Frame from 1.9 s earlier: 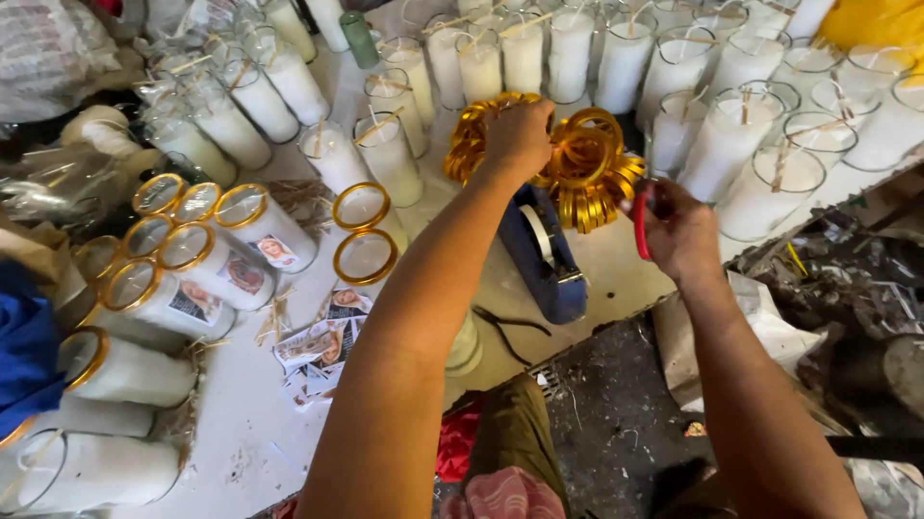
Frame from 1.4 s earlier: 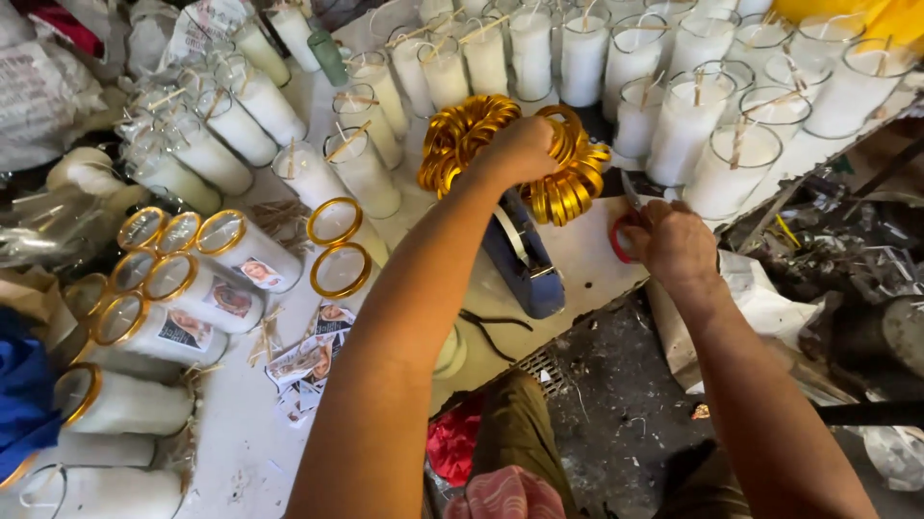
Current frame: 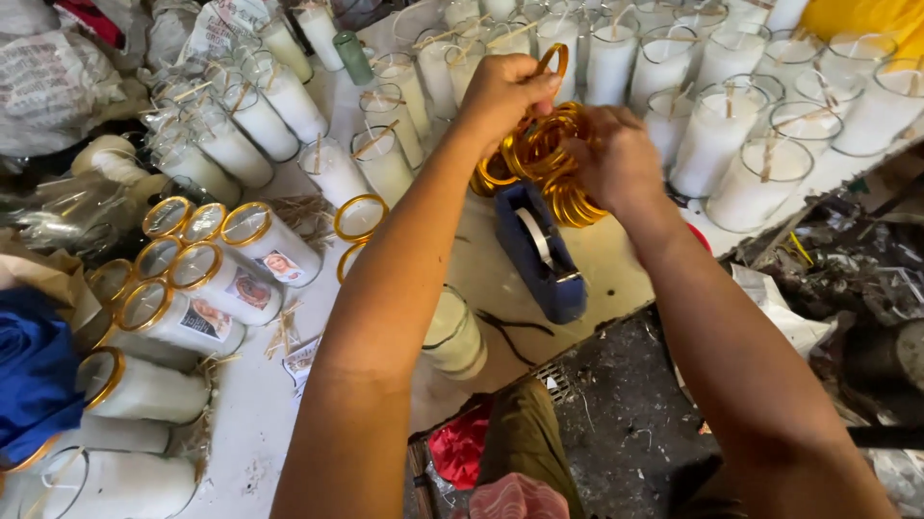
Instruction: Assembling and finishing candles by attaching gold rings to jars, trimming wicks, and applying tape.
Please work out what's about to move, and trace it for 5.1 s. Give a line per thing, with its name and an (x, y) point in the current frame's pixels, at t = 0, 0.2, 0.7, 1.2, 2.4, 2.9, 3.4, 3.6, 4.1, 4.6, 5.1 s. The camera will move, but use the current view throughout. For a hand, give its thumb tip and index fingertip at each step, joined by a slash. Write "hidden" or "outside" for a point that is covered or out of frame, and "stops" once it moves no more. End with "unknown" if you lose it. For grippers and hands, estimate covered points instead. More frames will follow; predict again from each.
red-handled scissors: (697, 238) (648, 230) (629, 185) (566, 164) (664, 219) (653, 230) stops
gold ring: (552, 68) (532, 68) (534, 77) (532, 78) (454, 272) (442, 304) (439, 302) (440, 300) stops
left hand: (558, 81)/(556, 91) (542, 80)/(536, 94) (540, 86)/(540, 95) (541, 93)/(542, 96) (463, 310)/(450, 303) (459, 345)/(443, 313) (448, 340)/(404, 296) (449, 338)/(407, 294) (450, 342)/(413, 285) (451, 338)/(412, 280) (417, 365)/(395, 337)
right hand: (578, 150)/(585, 123) (653, 223)/(654, 213) (635, 199)/(617, 181) (592, 146)/(550, 177) (653, 217)/(664, 206) (445, 288)/(436, 268) (450, 276)/(433, 264) (449, 275)/(430, 265) (472, 309)/(463, 276) (459, 325)/(455, 280) (568, 245)/(563, 238)

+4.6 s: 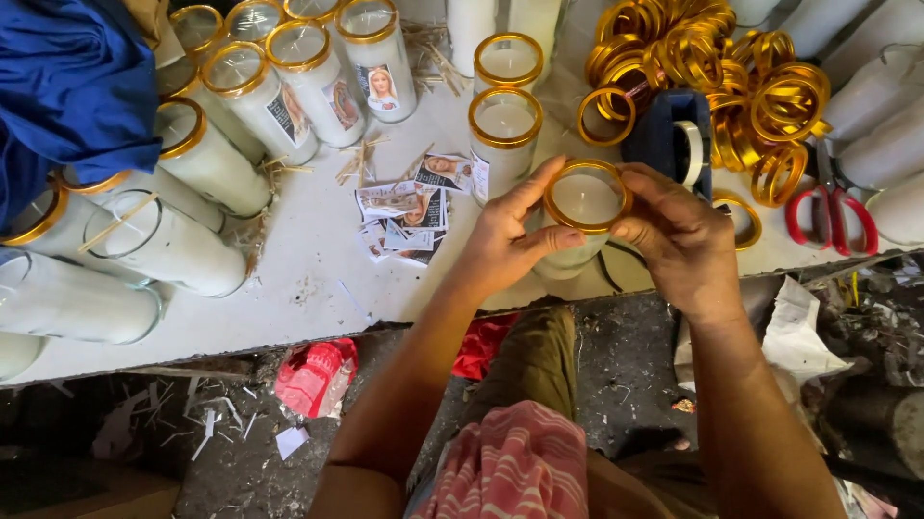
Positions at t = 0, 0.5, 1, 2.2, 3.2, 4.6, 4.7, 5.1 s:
gold ring: (588, 196) (586, 193) (586, 193) (586, 193) (586, 193) (566, 192) (565, 188) (580, 207)
white candle in glass jar: (577, 228) (576, 219) (576, 219) (576, 219) (576, 219) (557, 220) (556, 216) (569, 231)
left hand: (581, 237)/(561, 157) (565, 250)/(553, 211) (694, 275)/(709, 273) (686, 305)/(678, 272) (532, 208)/(539, 203) (574, 240)/(557, 135) (569, 242)/(552, 134) (599, 259)/(599, 146)
right hand: (600, 227)/(620, 174) (733, 186)/(730, 177) (800, 330)/(853, 320) (714, 276)/(713, 234) (719, 239)/(729, 224) (609, 175)/(595, 152) (618, 186)/(604, 158) (634, 268)/(640, 241)

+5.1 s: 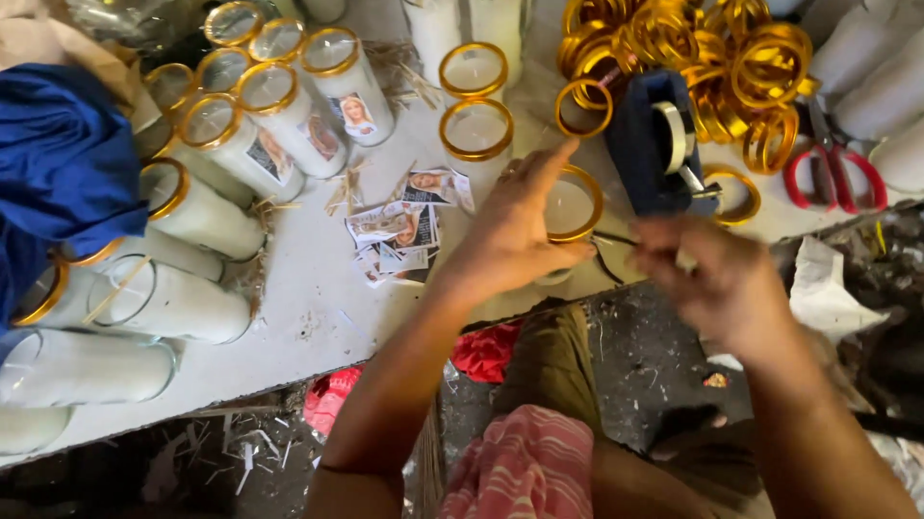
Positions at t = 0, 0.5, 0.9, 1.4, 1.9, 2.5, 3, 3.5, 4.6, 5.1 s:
left hand: (590, 254)/(574, 141) (574, 269)/(609, 150) (591, 261)/(596, 169) (585, 286)/(610, 166) (569, 268)/(526, 168) (570, 255)/(535, 145) (660, 320)/(658, 304) (733, 290)/(752, 250) (669, 312)/(668, 290) (483, 243)/(492, 236)
right hand: (628, 259)/(629, 231) (612, 210)/(600, 191) (632, 255)/(632, 249) (594, 224)/(602, 182) (607, 183)/(593, 165) (596, 197)/(592, 173) (700, 179)/(714, 148) (869, 453)/(896, 411) (707, 280)/(720, 227) (704, 325)/(721, 269)

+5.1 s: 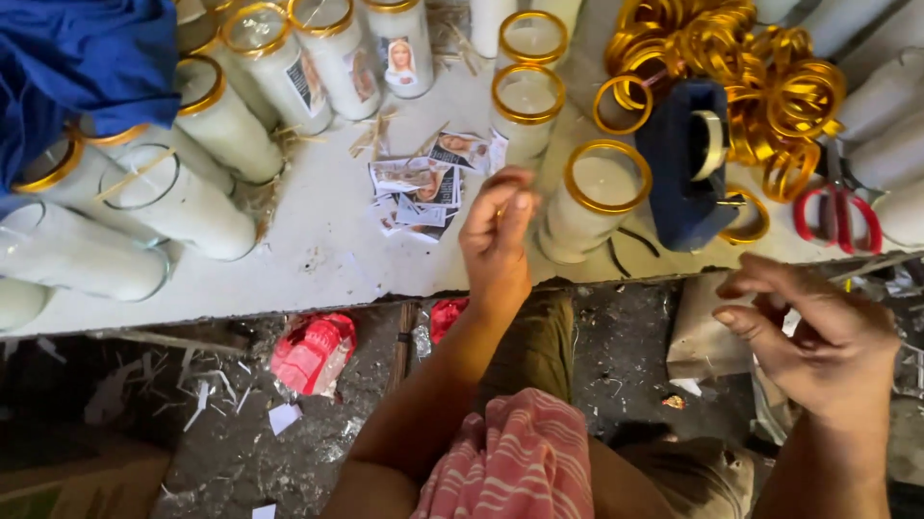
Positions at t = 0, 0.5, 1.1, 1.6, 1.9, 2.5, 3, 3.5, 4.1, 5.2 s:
gold ring: (606, 177) (606, 177) (615, 177) (591, 192) (562, 192) (567, 206) (574, 195) (576, 191) (575, 193) (567, 187)
white candle in glass jar: (589, 206) (589, 206) (602, 203) (579, 218) (557, 213) (555, 229) (563, 215) (565, 211) (561, 221) (555, 214)
left hand: (522, 200)/(531, 197) (562, 154)/(556, 143) (638, 225)/(578, 147) (577, 245)/(568, 148) (596, 234)/(530, 156) (578, 266)/(571, 168) (586, 257)/(559, 145) (590, 246)/(565, 143) (483, 263)/(463, 233) (503, 266)/(489, 238)
right hand: (717, 314)/(747, 262) (702, 293)/(721, 258) (728, 300)/(724, 308) (631, 213)/(621, 175) (603, 254)/(597, 231) (604, 206)/(630, 184) (636, 189)/(630, 171) (606, 201)/(610, 171) (592, 232)/(593, 210) (527, 272)/(574, 216)

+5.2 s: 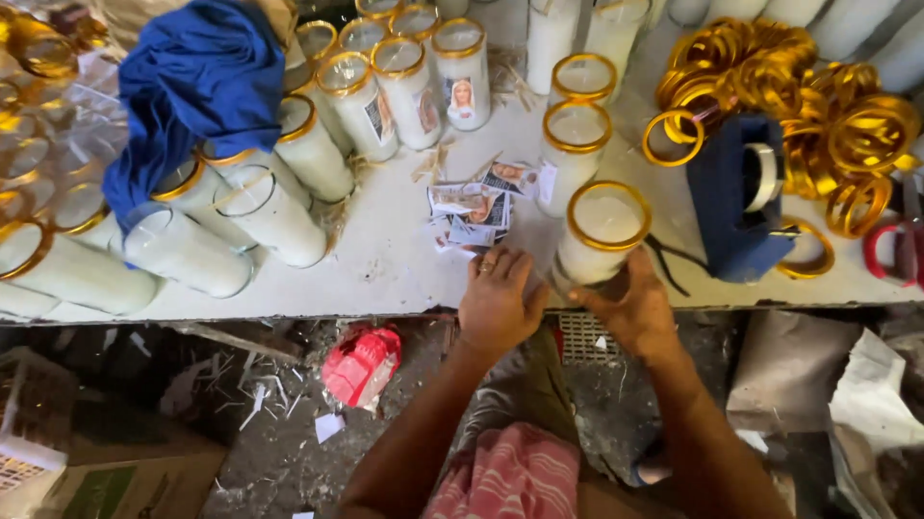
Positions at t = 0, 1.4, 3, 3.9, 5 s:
red-handled scissors: (901, 245) (901, 245) (901, 245) (897, 268) (703, 286)
gold ring: (608, 215) (653, 129) stops
white candle in glass jar: (596, 241) (638, 162) stops
white candle in glass jar: (612, 36) (612, 36) (626, 152) (612, 245) (618, 239)
left hand: (543, 287)/(532, 260) (578, 169)/(533, 124) (658, 123)/(637, 80) (622, 296)/(574, 209) (619, 292)/(587, 222)
right hand: (566, 294)/(615, 244) (647, 255)/(656, 240) (686, 288)/(688, 274) (896, 272)/(917, 266) (706, 313)/(703, 256)

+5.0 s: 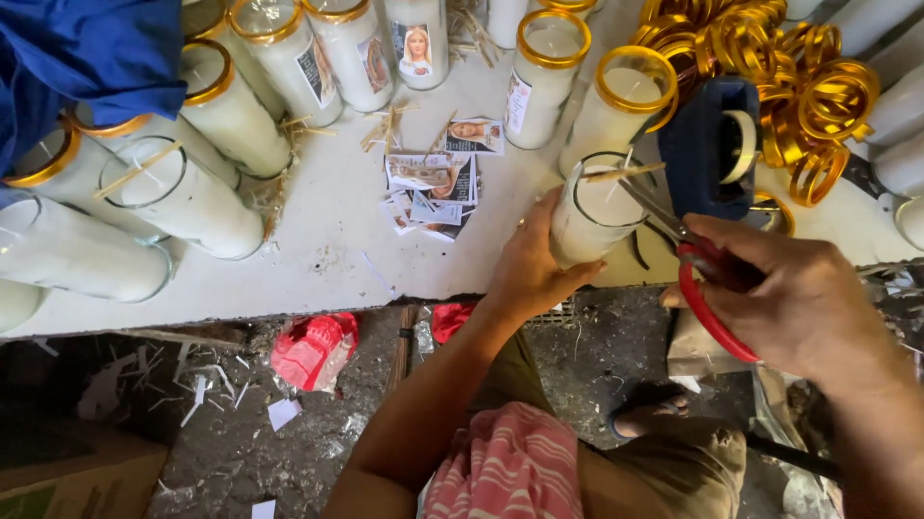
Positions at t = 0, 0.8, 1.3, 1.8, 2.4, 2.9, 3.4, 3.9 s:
red-handled scissors: (693, 259) (771, 244) (776, 251) (811, 265) (811, 265) (811, 265) (811, 265) hidden
white candle in glass jar: (598, 209) (595, 210) (594, 214) (592, 217) (588, 217) (591, 340) (573, 326) (582, 327)
black pliers: (644, 242) (644, 242) (644, 242) (642, 217) (717, 334) (718, 391) (615, 362) (609, 356)
left hand: (601, 268)/(563, 190) (602, 267)/(561, 191) (603, 271)/(555, 187) (607, 276)/(547, 187) (614, 270)/(569, 182) (582, 377)/(597, 316) (588, 361)/(584, 309) (608, 354)/(582, 316)
right hand: (695, 288)/(692, 227) (777, 223)/(773, 178) (772, 252)/(783, 231) (623, 235)/(645, 223) (691, 325)/(692, 315) (680, 392)/(669, 379) (595, 374)/(593, 369) (591, 368)/(586, 366)

